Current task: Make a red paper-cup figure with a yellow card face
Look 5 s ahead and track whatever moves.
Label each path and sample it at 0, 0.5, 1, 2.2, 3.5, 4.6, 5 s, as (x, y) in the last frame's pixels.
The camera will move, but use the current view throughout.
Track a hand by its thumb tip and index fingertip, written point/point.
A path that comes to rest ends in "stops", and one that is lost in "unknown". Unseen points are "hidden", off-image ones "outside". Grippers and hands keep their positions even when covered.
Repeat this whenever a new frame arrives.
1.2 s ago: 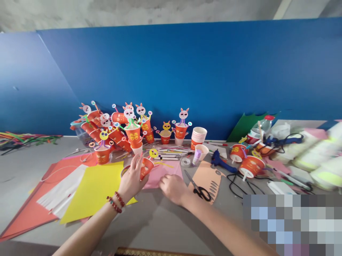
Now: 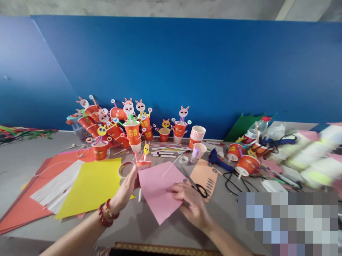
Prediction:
pink card sheet: (162, 189) (148, 185) (130, 167) (162, 204) (164, 183) stops
small clear tape roll: (184, 160) (184, 160) (184, 160) (184, 160) (183, 159) (166, 205) (167, 205)
left hand: (139, 171)/(149, 167) (136, 174)/(141, 164) (112, 171)/(112, 159) (156, 223)/(165, 202) (156, 190)/(165, 185) (162, 213)/(170, 196) (163, 214)/(169, 197)
right hand: (178, 199)/(174, 203) (167, 200)/(163, 185) (166, 186)/(166, 173) (184, 212)/(178, 199) (186, 165)/(180, 163) (180, 220)/(174, 216) (180, 218)/(173, 214)

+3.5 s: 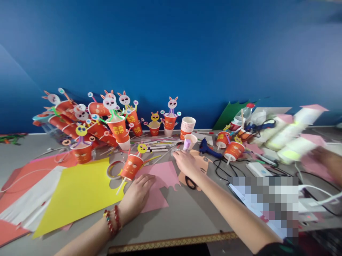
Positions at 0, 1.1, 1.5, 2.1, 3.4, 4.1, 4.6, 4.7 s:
small clear tape roll: (175, 151) (160, 201) (161, 199) (162, 198) (163, 199) (162, 202) stops
left hand: (149, 187)/(158, 180) (157, 209)/(164, 191) (158, 210)/(163, 192) (158, 210)/(164, 190) (159, 207)/(165, 191) (158, 209)/(165, 192) (160, 213)/(165, 192) (161, 214)/(165, 193)
right hand: (178, 157)/(172, 156) (174, 213)/(168, 210) (175, 211)/(167, 208) (176, 209)/(169, 208) (177, 207)/(170, 204) (175, 169)/(174, 169) (162, 150)/(163, 145) (165, 146)/(165, 145)

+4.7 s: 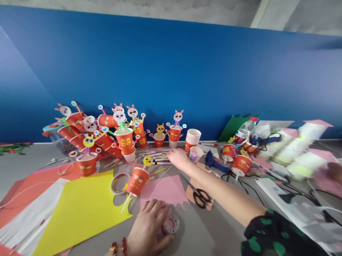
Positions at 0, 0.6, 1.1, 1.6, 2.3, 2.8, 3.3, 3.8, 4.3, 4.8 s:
white pen with black tip: hidden hidden (183, 179) (182, 169) (186, 174) (189, 172) (189, 173) (195, 198) (189, 211) (185, 213)
black pen cap: hidden hidden (175, 170) (174, 165) (179, 170) (182, 170) (180, 171) stops
right hand: (170, 159)/(171, 157) (169, 159)/(169, 154) (183, 178)/(183, 177) (181, 169)/(180, 172) (183, 172)/(182, 176) (189, 175)/(188, 169) (191, 175)/(189, 171) (189, 204)/(184, 205) (177, 217)/(178, 222) (174, 218)/(175, 223)

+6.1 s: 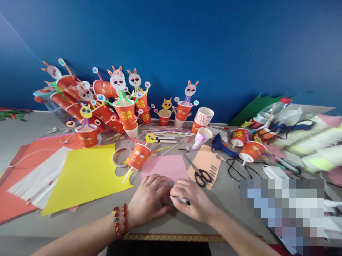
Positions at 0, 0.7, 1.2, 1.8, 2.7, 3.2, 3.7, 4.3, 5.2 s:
white pen with black tip: (181, 200) (189, 188) (184, 189) (180, 186) (170, 184) (168, 185) (168, 187) (182, 185) (182, 204)
right hand: (174, 196)/(173, 200) (177, 191)/(179, 198) (173, 192)/(174, 198) (172, 193)/(175, 198) (170, 192)/(169, 196) (169, 192)/(170, 194) (169, 191)/(169, 194) (172, 189)/(174, 194) (173, 197)/(176, 205)

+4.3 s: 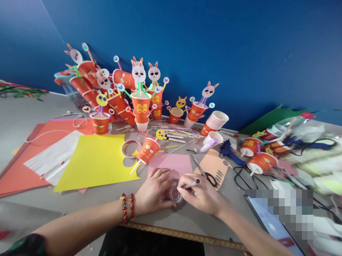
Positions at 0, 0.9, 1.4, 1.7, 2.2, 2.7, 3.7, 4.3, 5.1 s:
pink card sheet: (170, 165) (170, 165) (170, 165) (170, 165) (170, 165) (174, 171) (173, 167) stops
small clear tape roll: (176, 195) (174, 195) (174, 194) (175, 195) (176, 194) (171, 186) (168, 189) (168, 192) (168, 192)
white pen with black tip: (190, 185) (189, 203) (202, 186) (206, 189) (198, 198) (199, 199) (196, 204) (196, 204) (202, 204)
left hand: (177, 208)/(179, 184) (177, 208)/(177, 186) (176, 207)/(177, 185) (176, 206)/(178, 186) (176, 204)/(182, 182) (169, 192)/(175, 177) (162, 196)/(173, 179) (164, 200)/(174, 183) (166, 202)/(173, 185)
right hand: (180, 187)/(181, 192) (180, 195)/(181, 203) (188, 186)/(188, 191) (192, 186)/(188, 187) (189, 188)/(182, 183) (191, 189)/(185, 183) (188, 193)/(180, 192) (188, 192)/(181, 192) (189, 194)/(181, 185)

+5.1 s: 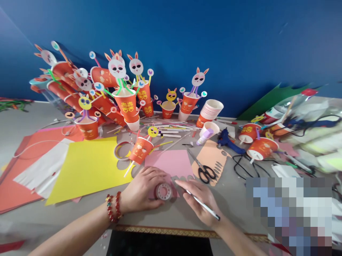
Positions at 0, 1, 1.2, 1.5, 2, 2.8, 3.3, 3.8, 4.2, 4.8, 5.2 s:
white pen with black tip: (199, 201) (179, 202) (179, 202) (179, 190) (166, 180) (176, 201) (166, 199) (161, 186) (160, 183) (164, 179) (186, 170)
left hand: (163, 202)/(168, 184) (163, 203)/(168, 185) (162, 201)/(167, 185) (164, 204)/(168, 183) (165, 206)/(168, 179) (163, 204)/(166, 185) (163, 203)/(170, 174) (165, 208)/(169, 176) (165, 207)/(169, 176) (165, 207)/(169, 179) (162, 206)/(167, 180)
right hand: (184, 192)/(176, 183) (170, 194)/(170, 199) (168, 195)/(169, 200) (168, 191)/(171, 196) (165, 188)/(166, 189) (166, 196)/(169, 201) (163, 198)/(163, 195) (160, 191)/(161, 189) (161, 191)/(162, 190) (163, 188)/(163, 191) (175, 171)/(175, 175)

